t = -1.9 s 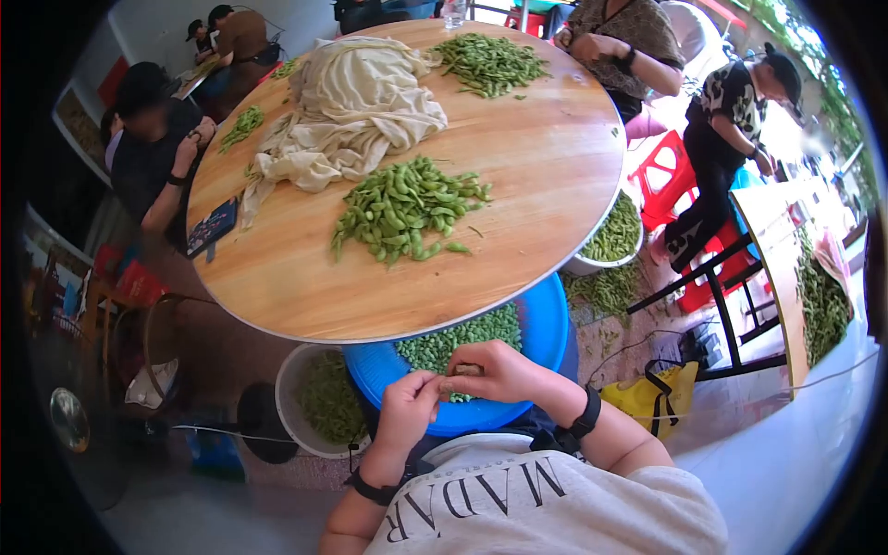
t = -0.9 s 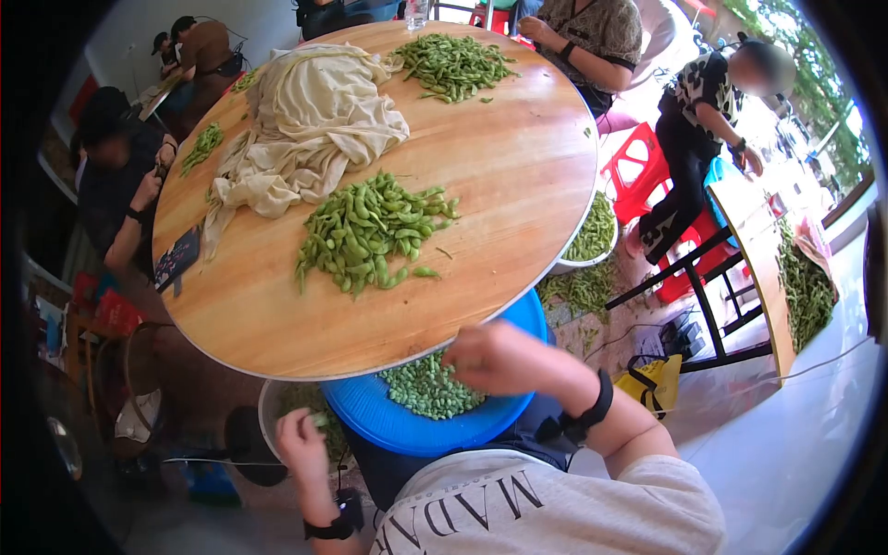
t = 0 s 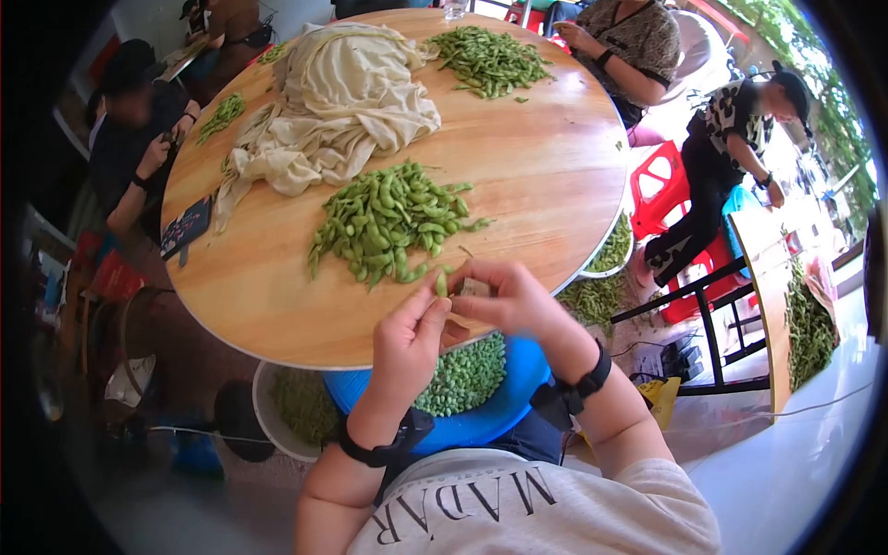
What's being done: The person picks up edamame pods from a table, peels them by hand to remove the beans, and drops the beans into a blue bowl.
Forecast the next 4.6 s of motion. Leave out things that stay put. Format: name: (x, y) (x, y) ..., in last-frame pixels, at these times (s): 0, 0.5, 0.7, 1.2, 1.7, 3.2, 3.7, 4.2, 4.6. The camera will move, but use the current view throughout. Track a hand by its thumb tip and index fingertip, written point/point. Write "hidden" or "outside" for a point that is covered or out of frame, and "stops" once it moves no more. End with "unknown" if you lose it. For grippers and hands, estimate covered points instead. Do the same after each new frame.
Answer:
green edamame pod: (441, 284) (427, 371) (427, 383) (418, 382) (409, 373) (425, 404) (432, 411) (421, 410) (350, 412)
left hand: (445, 304)/(445, 278) (429, 383)/(427, 372) (427, 393)/(422, 383) (420, 396)/(412, 382) (415, 384)/(403, 374) (423, 407)/(427, 408) (432, 416)/(440, 412) (423, 417)/(417, 398) (342, 416)/(345, 406)
right hand: (457, 299)/(453, 289) (447, 361)/(442, 389) (441, 371)/(439, 398) (426, 370)/(423, 397) (413, 364)/(423, 387) (451, 397)/(451, 384) (437, 414)/(441, 402) (437, 421)/(435, 409) (451, 412)/(443, 403)

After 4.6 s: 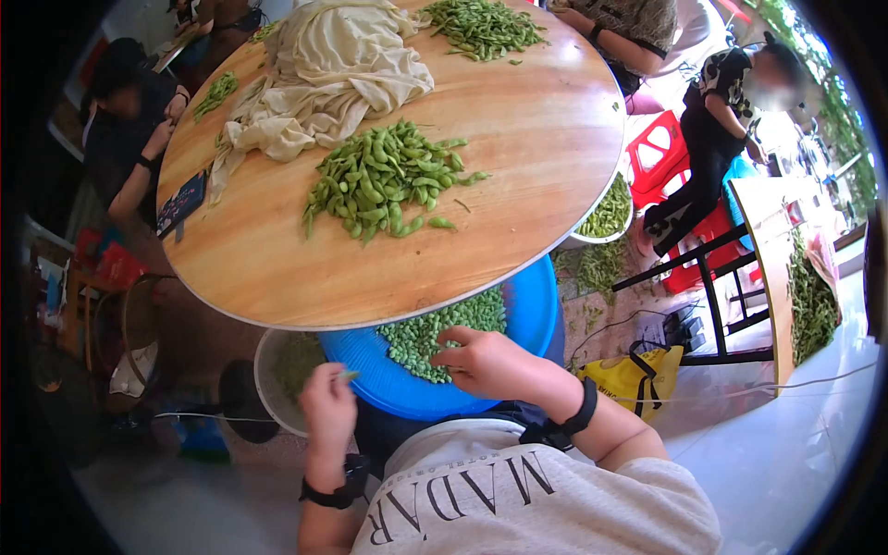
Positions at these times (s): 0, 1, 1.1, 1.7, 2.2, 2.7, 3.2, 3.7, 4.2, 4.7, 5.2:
green edamame pod: (441, 223) (414, 327) (420, 339) (412, 351) (416, 342) (423, 353) (424, 371) hidden hidden hidden hidden
green edamame pod: hidden hidden hidden hidden hidden hidden hidden (482, 172) (421, 297) (415, 356) (412, 364)
left hand: (339, 381)/(342, 370) (403, 335)/(405, 328) (409, 348)/(408, 341) (414, 364)/(410, 356) (414, 356)/(411, 350) (421, 354)/(427, 359) (415, 372)/(421, 371) (336, 372)/(339, 362) (428, 307)/(425, 290) (424, 365)/(419, 358) (406, 362)/(412, 362)
right hand: (450, 369)/(441, 361) (439, 308)/(431, 339) (433, 313)/(430, 358) (411, 354)/(417, 370) (414, 346)/(414, 363) (430, 364)/(441, 370) (442, 379)/(442, 368) (489, 175)/(490, 167) (452, 282)/(444, 299) (417, 346)/(434, 368) (416, 364)/(433, 373)

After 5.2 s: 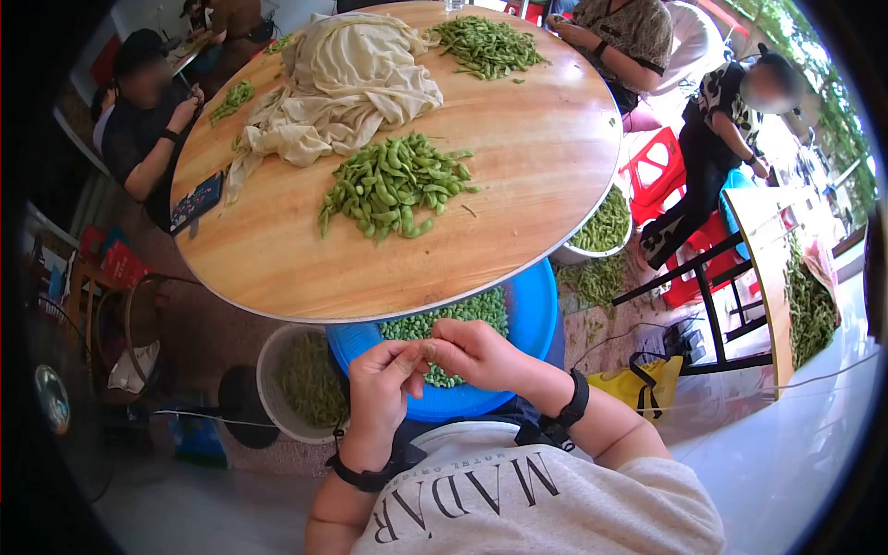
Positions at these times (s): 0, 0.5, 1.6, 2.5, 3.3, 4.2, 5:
green edamame pod: hidden hidden (417, 286) (427, 335) (439, 357) (442, 357) (426, 362)
left hand: (415, 349)/(421, 349) (406, 348)/(411, 350) (416, 303)/(411, 278) (424, 327)/(433, 339) (436, 356)/(443, 365) (441, 366)/(442, 354) (429, 365)/(425, 359)
right hand: (425, 348)/(440, 360) (421, 368)/(422, 348) (450, 253)/(445, 277) (433, 331)/(443, 344) (446, 356)/(445, 343) (457, 353)/(456, 341) (441, 374)/(442, 363)

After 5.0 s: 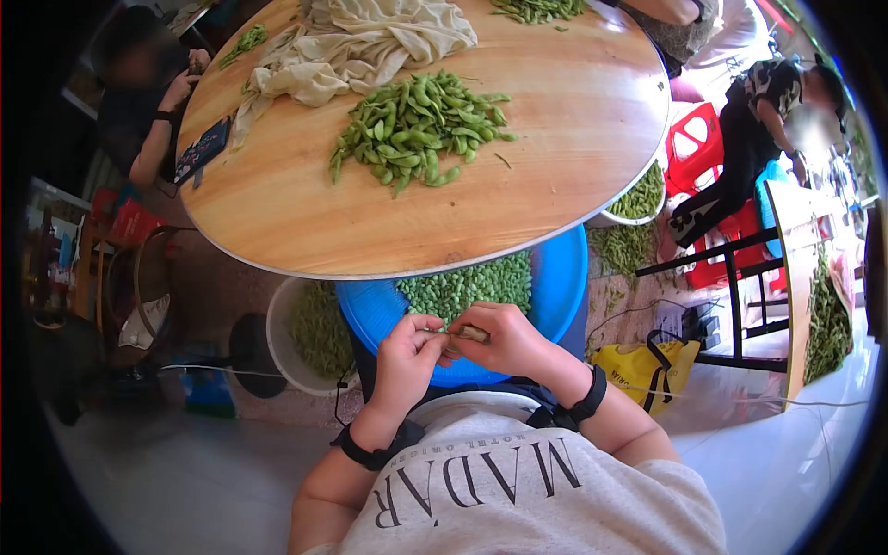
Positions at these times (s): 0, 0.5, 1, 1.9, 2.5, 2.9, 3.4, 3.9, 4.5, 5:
green edamame pod: (443, 330) (297, 343) hidden hidden hidden hidden hidden hidden hidden hidden
green edamame pod: (447, 178) (447, 178) (450, 268) (457, 295) (454, 309) (451, 314) (455, 318) (449, 320) (394, 321) hidden
left hand: (446, 334)/(442, 325) (296, 345)/(297, 335) (458, 302)/(458, 281) (462, 306)/(462, 297) (443, 293)/(453, 305) (445, 315)/(453, 311) (448, 318)/(452, 314) (447, 311)/(438, 302) (378, 321)/(379, 317) (377, 310)/(383, 299)
right hand: (459, 345)/(461, 333) (470, 195)/(468, 187) (476, 294)/(471, 281) (467, 291)/(472, 316) (471, 311)/(471, 318) (459, 320)/(464, 304) (466, 318)/(459, 298) (457, 323)/(462, 316) (468, 320)/(459, 310) (520, 148)/(522, 138)

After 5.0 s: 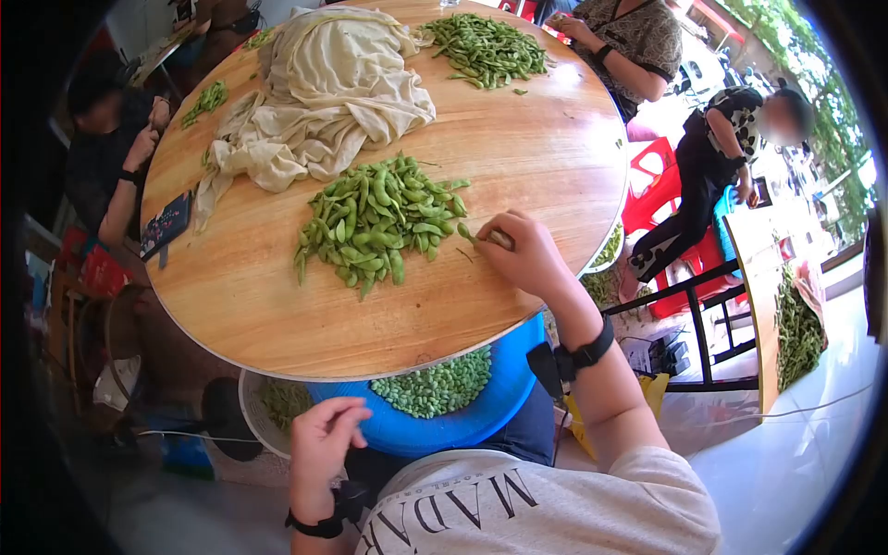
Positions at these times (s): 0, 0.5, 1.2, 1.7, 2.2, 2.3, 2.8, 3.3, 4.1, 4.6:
green edamame pod: (466, 232) (420, 364) (418, 400) (416, 414) (429, 418) (433, 412) (432, 402) (419, 398) (421, 405) (422, 408)
left hand: (356, 410)/(361, 398) (430, 381)/(427, 359) (425, 412)/(422, 401) (406, 400)/(415, 404) (423, 411)/(428, 418) (425, 412)/(430, 418) (425, 413)/(423, 408) (425, 413)/(425, 408) (427, 425)/(423, 420) (426, 423)/(421, 417)
right hand: (481, 245)/(483, 232) (470, 350)/(456, 367) (428, 396)/(436, 415) (433, 413)/(437, 406) (438, 416)/(435, 404) (440, 410)/(436, 397) (438, 403)/(437, 405) (435, 401)/(433, 406) (434, 415)/(436, 412) (433, 414)/(434, 414)

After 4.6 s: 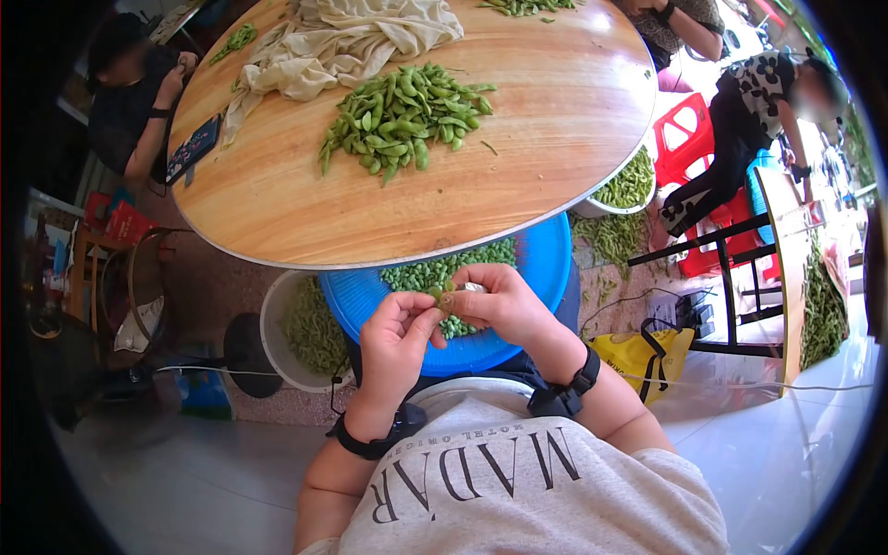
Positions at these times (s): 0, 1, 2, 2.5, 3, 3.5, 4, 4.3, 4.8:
green edamame pod: (437, 294) (444, 278) (493, 271) hidden hidden hidden hidden hidden hidden
green edamame pod: hidden hidden (483, 87) (483, 87) (483, 87) (483, 87) (483, 87) (494, 88) (483, 153)
left hand: (440, 310)/(435, 304) (436, 293)/(438, 286) (439, 282)/(450, 286) (457, 281)/(459, 291) (454, 287)/(454, 296) (461, 292)/(461, 283) (439, 300)/(441, 274) (437, 298)/(448, 278) (471, 215)/(478, 202)
right hand: (448, 298)/(450, 303) (454, 278)/(455, 292) (499, 274)/(500, 284) (581, 278)/(587, 264) (473, 299)/(473, 288) (546, 279)/(552, 269) (532, 97)/(536, 92) (505, 91)/(507, 87) (494, 208)/(489, 190)

